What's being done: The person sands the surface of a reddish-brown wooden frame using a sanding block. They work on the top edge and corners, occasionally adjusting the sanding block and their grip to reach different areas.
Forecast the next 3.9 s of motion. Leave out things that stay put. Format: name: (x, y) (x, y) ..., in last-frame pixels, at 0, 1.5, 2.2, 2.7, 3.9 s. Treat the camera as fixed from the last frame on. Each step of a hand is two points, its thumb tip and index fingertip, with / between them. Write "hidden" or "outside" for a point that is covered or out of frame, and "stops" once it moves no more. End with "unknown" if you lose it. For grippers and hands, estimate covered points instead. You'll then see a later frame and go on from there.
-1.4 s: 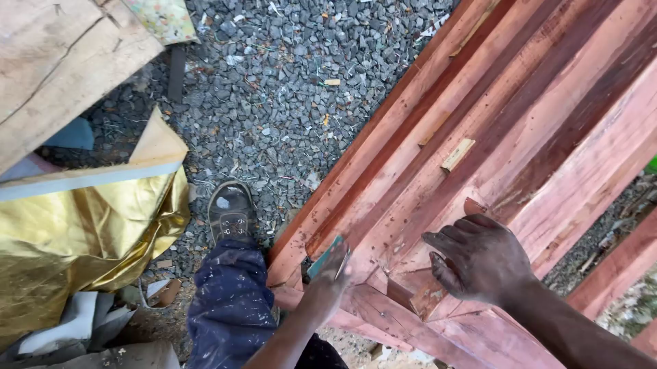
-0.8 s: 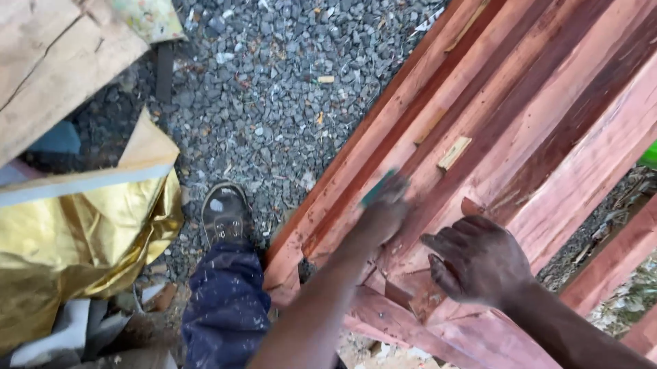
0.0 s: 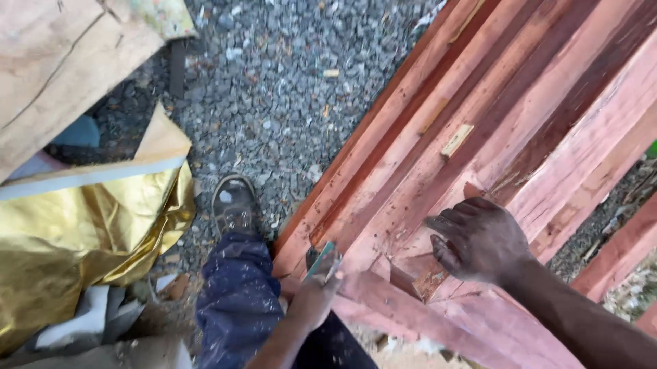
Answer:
folded teal and grey sandpaper: (324, 262) (370, 200) (327, 252) (309, 269) (321, 250)
left hand: (341, 271)/(344, 261) (387, 208)/(389, 190) (345, 259)/(347, 245) (323, 269)/(330, 274) (326, 258)/(331, 269)
right hand: (434, 233)/(426, 222) (433, 239)/(421, 225) (433, 235)/(427, 216) (344, 268)/(337, 286) (353, 242)/(354, 269)

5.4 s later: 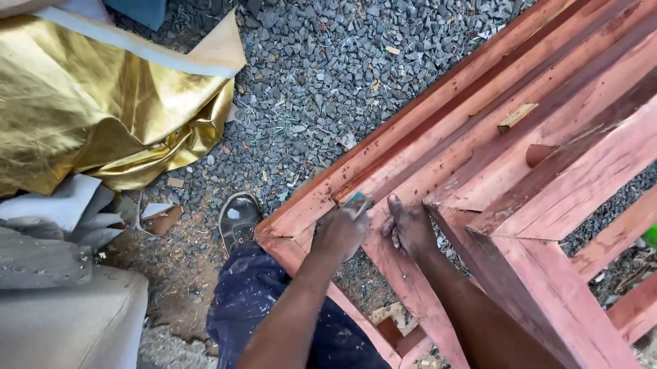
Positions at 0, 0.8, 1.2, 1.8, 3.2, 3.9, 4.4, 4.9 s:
folded teal and grey sandpaper: (357, 205) (357, 206) (346, 216) (355, 206) (356, 210) (358, 210) (347, 218) (332, 230)
left hand: (373, 223)/(365, 232) (362, 213)/(357, 232) (354, 224)/(347, 235) (359, 222)/(355, 216) (364, 225)/(359, 209) (366, 224)/(360, 214) (365, 229)/(360, 217) (328, 223)/(336, 254)

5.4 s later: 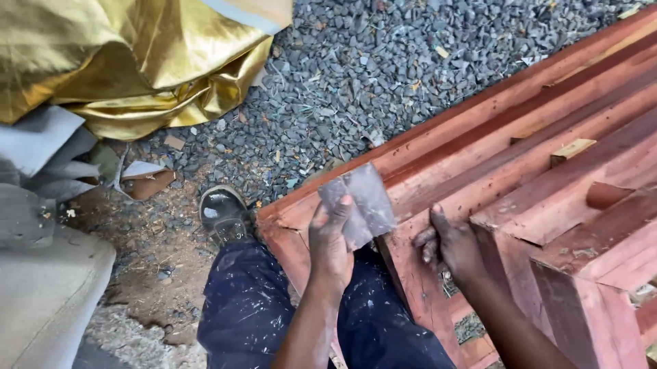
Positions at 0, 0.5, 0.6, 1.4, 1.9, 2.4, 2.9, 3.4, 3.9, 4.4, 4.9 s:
folded teal and grey sandpaper: (359, 205) (372, 206) (376, 211) (371, 216) (391, 226) (398, 191) (391, 216) (407, 223) (401, 213) (446, 186) (403, 220)
left hand: (352, 192)/(348, 186) (368, 201)/(367, 191) (368, 208)/(367, 193) (328, 189)/(362, 177) (373, 206)/(373, 184) (367, 197)/(351, 180) (397, 252)/(385, 223) (397, 251)/(389, 223) (397, 246)/(389, 219) (389, 246)/(387, 223) (397, 260)/(387, 227)
right hand: (437, 207)/(420, 238) (361, 216)/(370, 198) (369, 223)/(377, 213) (372, 214)/(369, 205) (390, 225)/(377, 207) (405, 219)/(388, 209) (402, 237)/(368, 219) (441, 265)/(382, 225) (412, 225)/(374, 211) (448, 205)/(420, 189) (438, 248)/(374, 228)

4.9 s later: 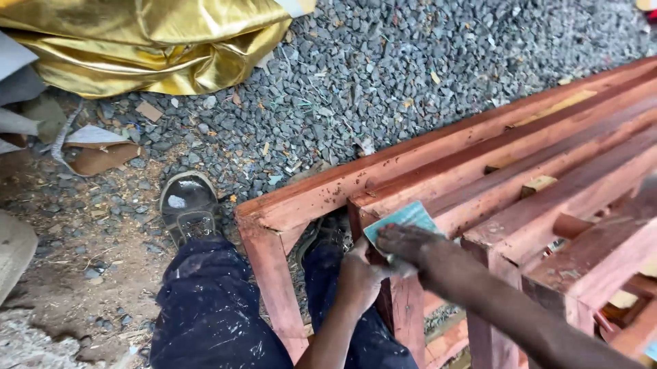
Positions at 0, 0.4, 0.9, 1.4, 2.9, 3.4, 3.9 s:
folded teal and grey sandpaper: (402, 234) (439, 211) (422, 227) (402, 239) (434, 220) (394, 233) (442, 212)
left hand: (404, 273)/(388, 238) (407, 267)/(393, 240) (405, 269)/(391, 237) (380, 267)/(389, 250) (405, 270)/(387, 241) (395, 266)/(388, 258) (393, 275)/(377, 251)
right hand: (434, 264)/(373, 238) (431, 229)/(414, 213) (450, 260)/(401, 230) (405, 269)/(369, 247) (445, 239)/(405, 223) (414, 265)/(364, 243) (444, 233)/(415, 216)

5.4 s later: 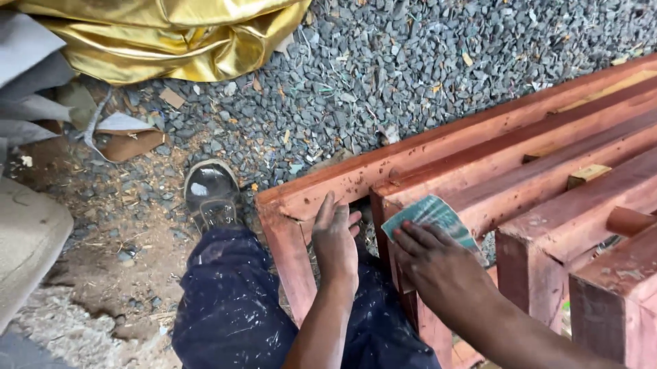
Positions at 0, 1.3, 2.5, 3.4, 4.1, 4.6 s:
folded teal and grey sandpaper: (431, 228) (350, 196) (398, 206) (376, 231) (394, 215) (385, 238)
left hand: (341, 207)/(328, 194) (350, 212)/(348, 199) (417, 210)/(410, 233) (384, 218)/(385, 240) (399, 220)/(408, 226) (391, 237)/(395, 238)
right hand: (406, 279)/(390, 243) (466, 171)/(470, 155) (452, 166)/(448, 160) (448, 166)/(444, 163) (448, 161)/(443, 160) (451, 161)/(444, 162)

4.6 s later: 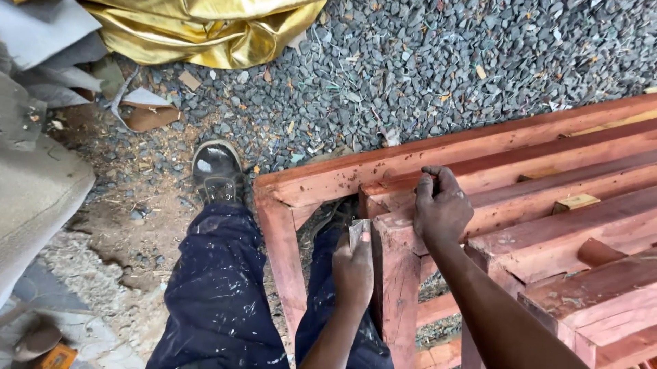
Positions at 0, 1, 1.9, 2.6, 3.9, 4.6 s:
folded teal and grey sandpaper: (358, 236) (366, 211) (378, 227) (358, 219) (370, 219) (360, 227)
left hand: (363, 235)/(368, 236) (373, 217)/(371, 215) (381, 232)/(381, 247) (363, 220)/(367, 223) (378, 229)/(378, 210) (361, 220)/(347, 249)

